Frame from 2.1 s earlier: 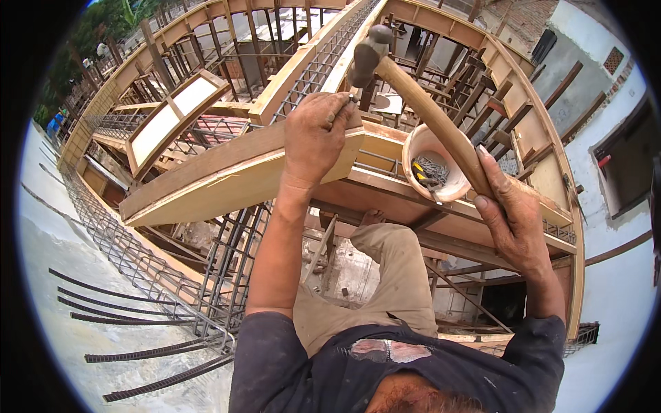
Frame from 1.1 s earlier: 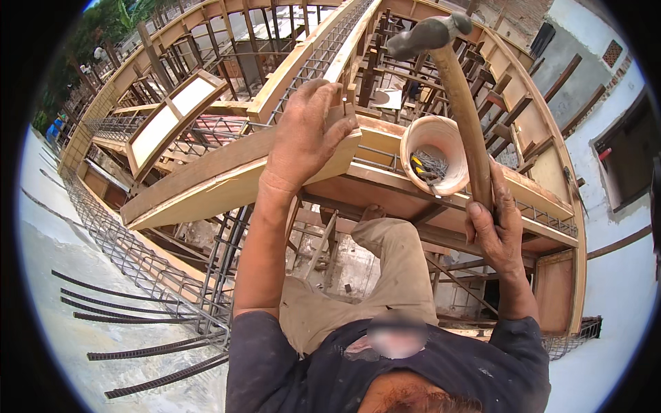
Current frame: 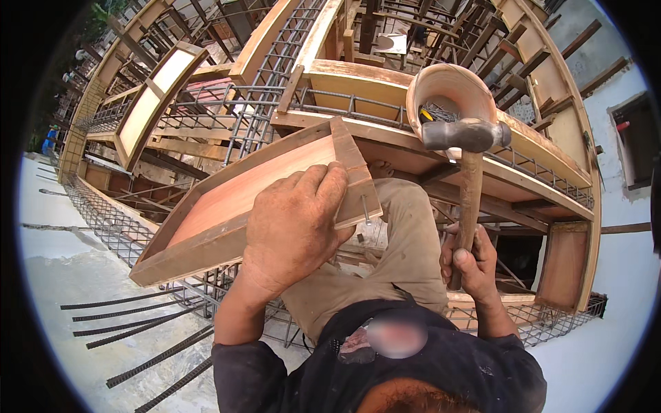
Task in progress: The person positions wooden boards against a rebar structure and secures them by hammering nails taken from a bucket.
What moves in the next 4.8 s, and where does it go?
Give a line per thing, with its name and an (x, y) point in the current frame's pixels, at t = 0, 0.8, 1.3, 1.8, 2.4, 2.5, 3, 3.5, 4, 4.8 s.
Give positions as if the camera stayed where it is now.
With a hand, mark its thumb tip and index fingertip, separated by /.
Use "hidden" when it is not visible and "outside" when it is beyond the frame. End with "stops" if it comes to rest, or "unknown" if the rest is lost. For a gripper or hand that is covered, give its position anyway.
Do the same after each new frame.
ball-peen hammer with wooden handle: (471, 178) (443, 116) (411, 62) (456, 14) hidden (432, 57) hidden hidden (420, 85) (417, 80)
timber-framed plywood panel: (253, 201) (196, 184) (196, 179) (196, 182) (197, 181) (198, 187) (195, 182) (194, 185) (199, 179) (200, 178)
left hand: (343, 226)/(340, 174) (307, 139)/(292, 96) (318, 126)/(303, 89) (315, 132)/(304, 89) (318, 126)/(305, 86) (310, 128)/(297, 87) (314, 127)/(297, 88) (316, 128)/(298, 91) (325, 126)/(309, 86) (322, 119)/(303, 82)
right hand: (459, 251)/(451, 226) (463, 222)/(468, 176) (478, 171)/(503, 146) (504, 137)/(517, 124) (615, 174)/(593, 154) (505, 151)/(518, 134) (632, 137)/(600, 113) unknown

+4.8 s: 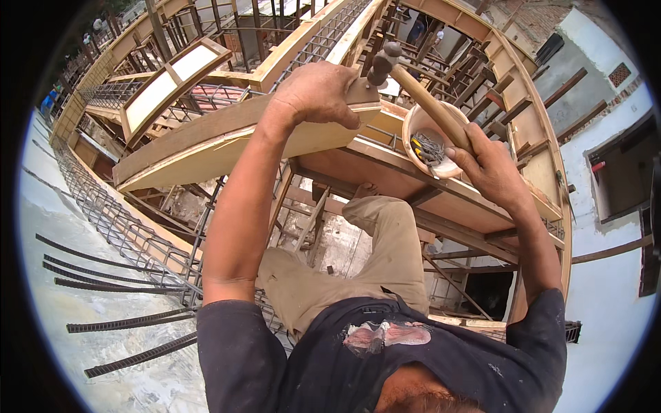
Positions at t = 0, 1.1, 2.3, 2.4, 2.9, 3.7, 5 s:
ball-peen hammer with wooden handle: (421, 98) (440, 149) hidden hidden hidden hidden (430, 160)
timber-framed plywood panel: (236, 142) (241, 135) (336, 95) (348, 96) (382, 167) (330, 139) (241, 216)
left hand: (351, 116)/(339, 88) (342, 127)/(329, 93) unknown
right hand: (451, 151)/(470, 146) (449, 166)/(455, 162) (463, 182)/(429, 164) (478, 184)/(441, 163) (457, 88)/(422, 94) (299, 9)/(281, 20) (234, 188)/(242, 175)

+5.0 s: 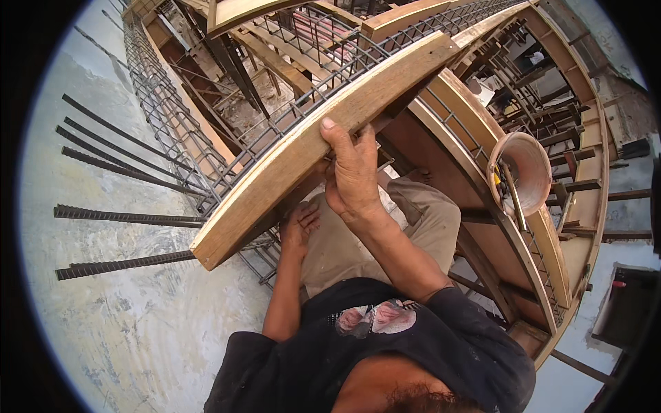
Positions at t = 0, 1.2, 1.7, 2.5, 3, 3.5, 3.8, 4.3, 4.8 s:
timber-framed plywood panel: (315, 150) (343, 173) (335, 173) (330, 177) (329, 178) (328, 175) (332, 166) (336, 168) (334, 161)
left hand: (304, 206)/(311, 202) (329, 233)/(319, 206) (327, 227)/(316, 199) (326, 225)/(316, 198) (326, 222)/(315, 199) stops
right hand: (336, 122)/(346, 112) (366, 178)/(365, 171) (363, 176)/(365, 165) (364, 175)/(364, 166) (363, 175)/(365, 164) (362, 170)/(362, 161) (355, 171)/(359, 158) (352, 172)/(357, 162) (352, 163)/(356, 156)

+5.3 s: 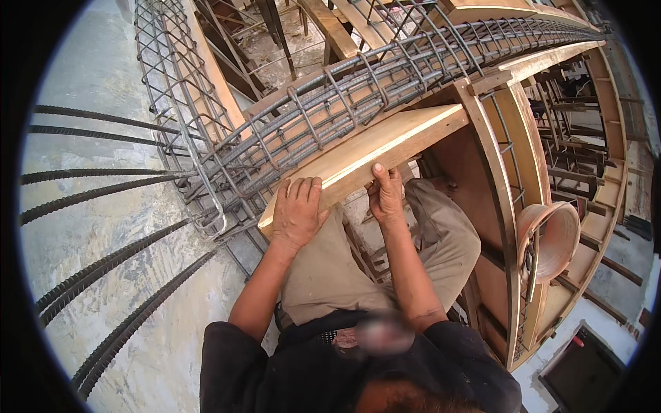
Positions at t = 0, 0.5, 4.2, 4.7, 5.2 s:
ball-peen hammer with wooden handle: (534, 258) (537, 241) hidden hidden hidden
timber-framed plywood panel: (356, 163) (369, 152) (358, 163) (360, 159) (367, 156)
right hand: (376, 166)/(378, 153) (546, 257)/(550, 255) unknown

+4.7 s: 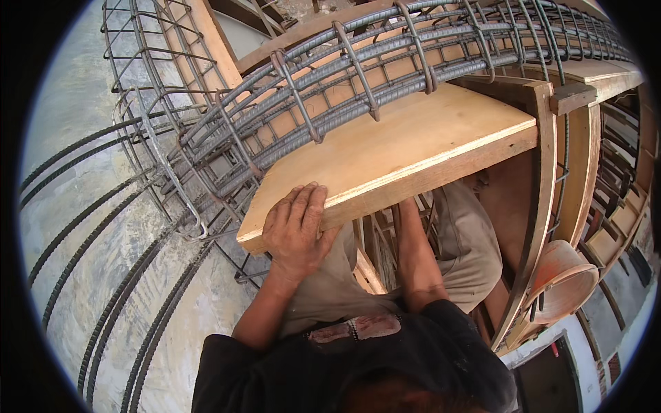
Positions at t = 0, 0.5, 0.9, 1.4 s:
timber-framed plywood panel: (384, 155) (394, 150) (397, 141) (399, 136)
left hand: (335, 219)/(322, 186) (334, 216)/(319, 182) (330, 204)/(312, 172) (327, 199)/(308, 163)

